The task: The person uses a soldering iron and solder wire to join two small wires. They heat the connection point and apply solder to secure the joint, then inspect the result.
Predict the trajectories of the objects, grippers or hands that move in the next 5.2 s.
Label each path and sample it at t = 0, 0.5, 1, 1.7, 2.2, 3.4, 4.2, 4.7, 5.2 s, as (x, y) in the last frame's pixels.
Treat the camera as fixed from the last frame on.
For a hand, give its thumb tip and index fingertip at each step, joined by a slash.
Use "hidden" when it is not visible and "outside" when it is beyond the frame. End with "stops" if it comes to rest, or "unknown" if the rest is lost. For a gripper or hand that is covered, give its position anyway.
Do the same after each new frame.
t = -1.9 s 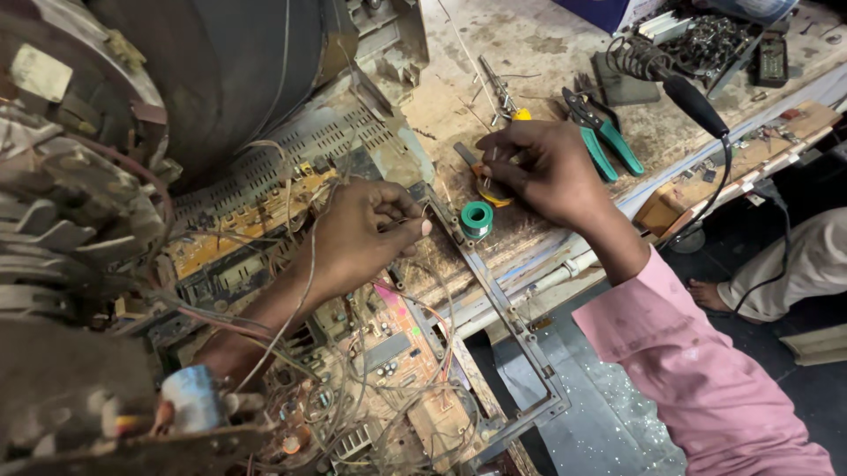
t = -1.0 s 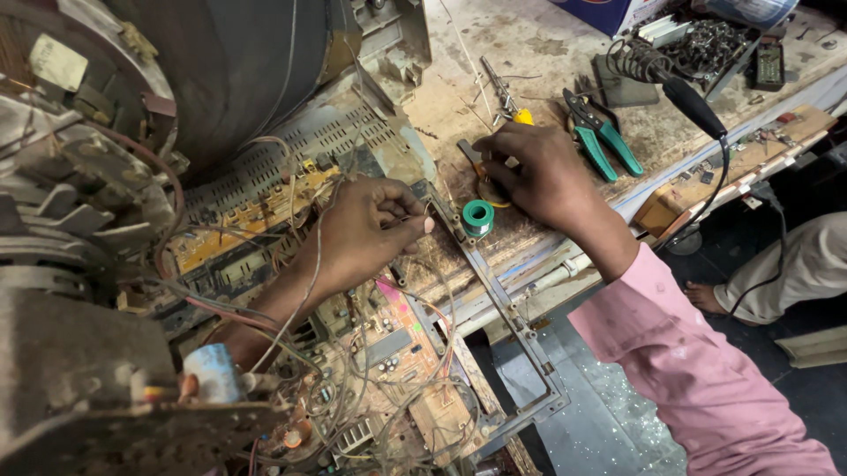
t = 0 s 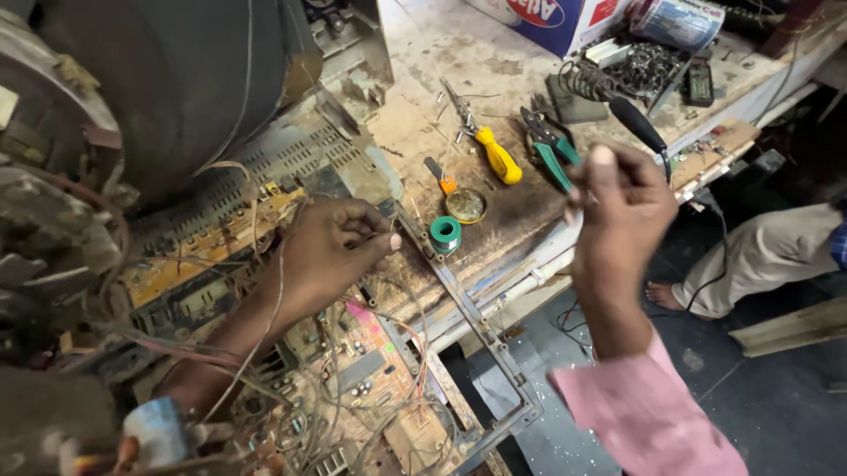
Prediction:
black-handled soldering iron: (622, 108) (665, 120) (719, 202) (568, 268) (546, 272) (529, 270) (529, 272) (523, 273) (523, 269)
thin white wire: (440, 117) (433, 149) stops
thin grey wire: (418, 301) (412, 321) (414, 312) (406, 322) (391, 317) (383, 319) (389, 320) (388, 321) (382, 325)
left hand: (392, 239)/(386, 242) (384, 256)/(380, 257) (388, 250)/(383, 244) (384, 258)/(376, 257) (369, 261)/(362, 257) (364, 264)/(357, 259) (369, 262)/(363, 258) (364, 264)/(360, 257) (359, 270)/(352, 263)
right hand: (602, 146)/(600, 137) (688, 120)/(701, 112) (779, 205)/(750, 217) (597, 252)/(590, 265) (576, 251)/(563, 268) (579, 256)/(568, 277) (574, 255)/(554, 272) (566, 256)/(547, 269) (569, 251)/(555, 272)

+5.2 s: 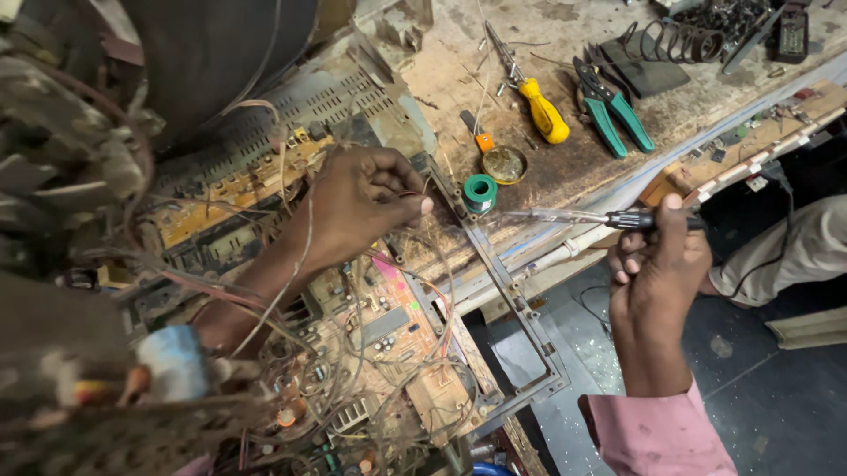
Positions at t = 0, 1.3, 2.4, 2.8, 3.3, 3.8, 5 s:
black-handled soldering iron: (615, 219) (516, 226) (515, 226) (516, 224) (515, 225) (527, 222) (519, 204)
thin grey wire: (447, 271) (411, 278) (412, 274) (413, 272) (414, 273) (421, 272) (414, 269)
left hand: (425, 206)/(416, 199) (385, 203)/(376, 202) (391, 199)/(385, 201) (390, 200)/(383, 199) (391, 197)/(384, 199) (398, 194)/(389, 196) (387, 186)/(380, 181)
right hand: (681, 198)/(655, 224) (568, 241)/(572, 240) (564, 242)/(569, 239) (568, 239)/(571, 236) (563, 239)/(567, 235) (581, 238)/(580, 236) (575, 193)/(547, 221)

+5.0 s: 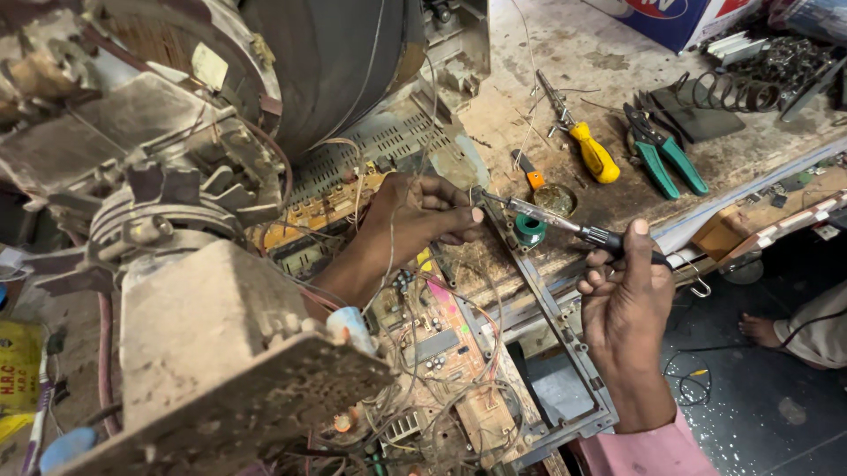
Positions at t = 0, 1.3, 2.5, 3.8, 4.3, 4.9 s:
black-handled soldering iron: (589, 234) (576, 239) (578, 231) (571, 234) (603, 219) (614, 119)
thin grey wire: (495, 286) (485, 292) (484, 293) (480, 295) (477, 294) (497, 297)
left hand: (476, 212)/(467, 207) (466, 220)/(455, 216) (467, 218)/(458, 216) (465, 225)/(455, 221) (458, 224)/(448, 219) (486, 217)/(465, 212)
right hand: (645, 226)/(616, 251) (627, 230)/(604, 253) (631, 225)/(611, 244) (621, 228)/(601, 249) (662, 224)/(631, 236) (535, 128)/(579, 66)

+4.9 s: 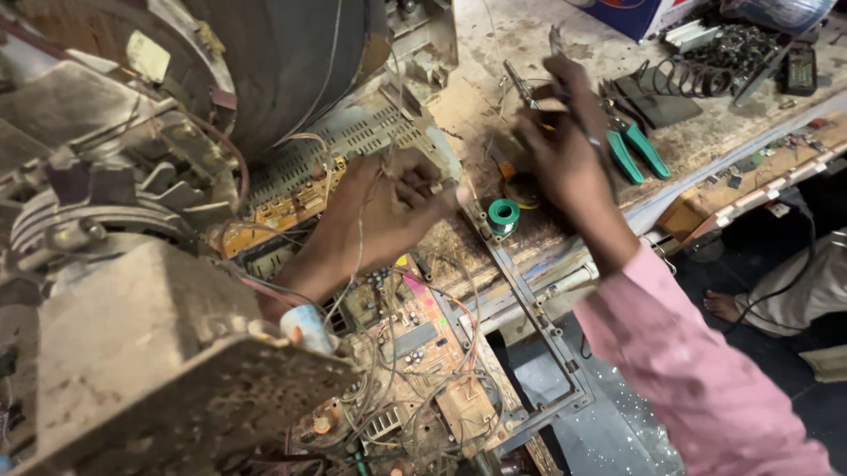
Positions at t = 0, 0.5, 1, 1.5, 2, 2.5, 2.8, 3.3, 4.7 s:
black-handled soldering iron: (577, 100) (539, 71) (642, 107) (658, 261) (661, 261) (656, 261) (654, 261) (655, 263) (622, 203)
thin white wire: (500, 82) (495, 85) (474, 48) (478, 76) (485, 76) (479, 73) (476, 77) (468, 81) (456, 35)
thin grey wire: (472, 280) (469, 282) (477, 271) (502, 281) (519, 277) (512, 277) (509, 278) (508, 282) (491, 280)
left hand: (458, 201)/(437, 198) (465, 161)/(466, 143) (481, 186)/(499, 162) (515, 186)/(518, 171) (529, 187)/(530, 177) (520, 190)/(517, 181) (516, 184)/(511, 180) (513, 185)/(507, 189) (494, 165)/(491, 173)
right hand: (502, 112)/(542, 48) (473, 132)/(501, 44) (656, 132)/(660, 95) (730, 265)/(683, 258) (730, 262)/(686, 256) (730, 263)/(684, 255) (728, 264)/(684, 257) (725, 265)/(682, 258) (680, 213)/(648, 217)

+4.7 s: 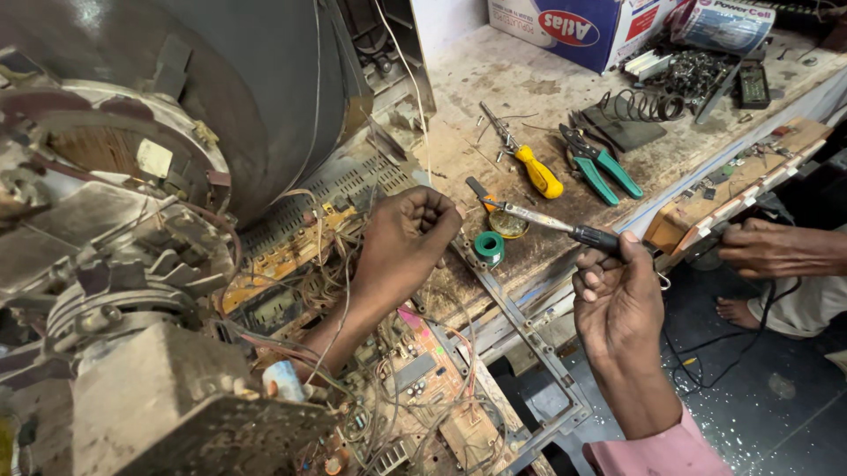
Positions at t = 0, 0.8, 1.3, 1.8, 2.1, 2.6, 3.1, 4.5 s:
thin white wire: (420, 100) (415, 108) (412, 112) (414, 124) (411, 128) (412, 131) (409, 135) (423, 120)
left hand: (457, 215)/(457, 221) (453, 218)/(450, 222) (450, 217)/(446, 221) (451, 231)/(445, 232) (452, 233)/(445, 235) (453, 236)/(447, 236) (451, 237)/(445, 236) (459, 234)/(457, 226)
right hand: (634, 239)/(607, 245) (622, 240)/(601, 249) (633, 237)/(606, 245) (657, 236)/(616, 236) (648, 237)/(610, 239) (645, 236)/(609, 238) (637, 239)/(598, 240) (653, 238)/(615, 235)

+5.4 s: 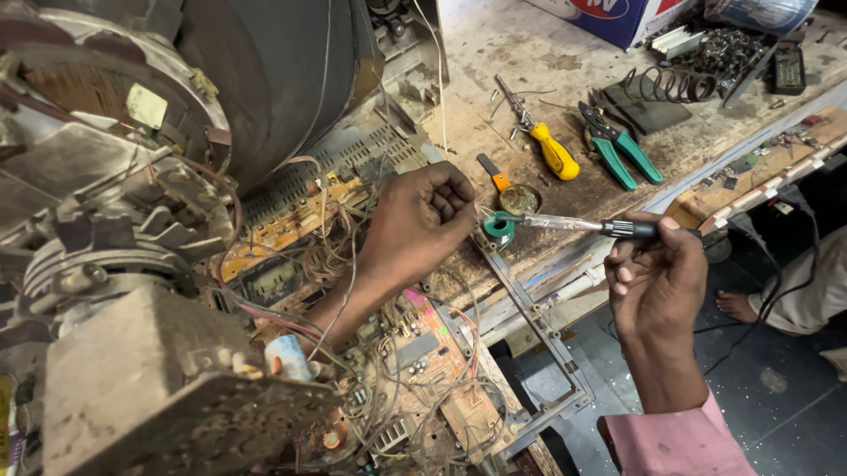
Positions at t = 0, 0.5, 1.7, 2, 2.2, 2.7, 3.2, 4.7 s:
black-handled soldering iron: (610, 229) (607, 226) (613, 227) (774, 189) outside (754, 99) (726, 106) (726, 106)
thin white wire: (441, 82) (438, 86) (435, 89) (437, 90) (454, 88) (456, 88) (459, 95) (408, 70)
thin grey wire: (472, 296) (471, 294) (468, 293) (467, 298) (476, 297) (478, 293) (478, 292) (459, 283)
small round yellow flux tin: (519, 200) (519, 200) (519, 200) (519, 200) (519, 200) (519, 200) (524, 203) (467, 176)
left hand: (469, 214)/(468, 208) (468, 214)/(467, 211) (467, 213)/(464, 210) (463, 210)/(466, 196) (469, 212)/(474, 200) (474, 204)/(472, 196) (477, 198)/(482, 187) (445, 177)/(438, 180)
right hand: (675, 226)/(632, 224) (672, 223)/(630, 223) (676, 226)/(639, 229) outside/(802, 207) outside (804, 106)/(784, 106) (539, 227)/(530, 174) (450, 199)/(493, 140)

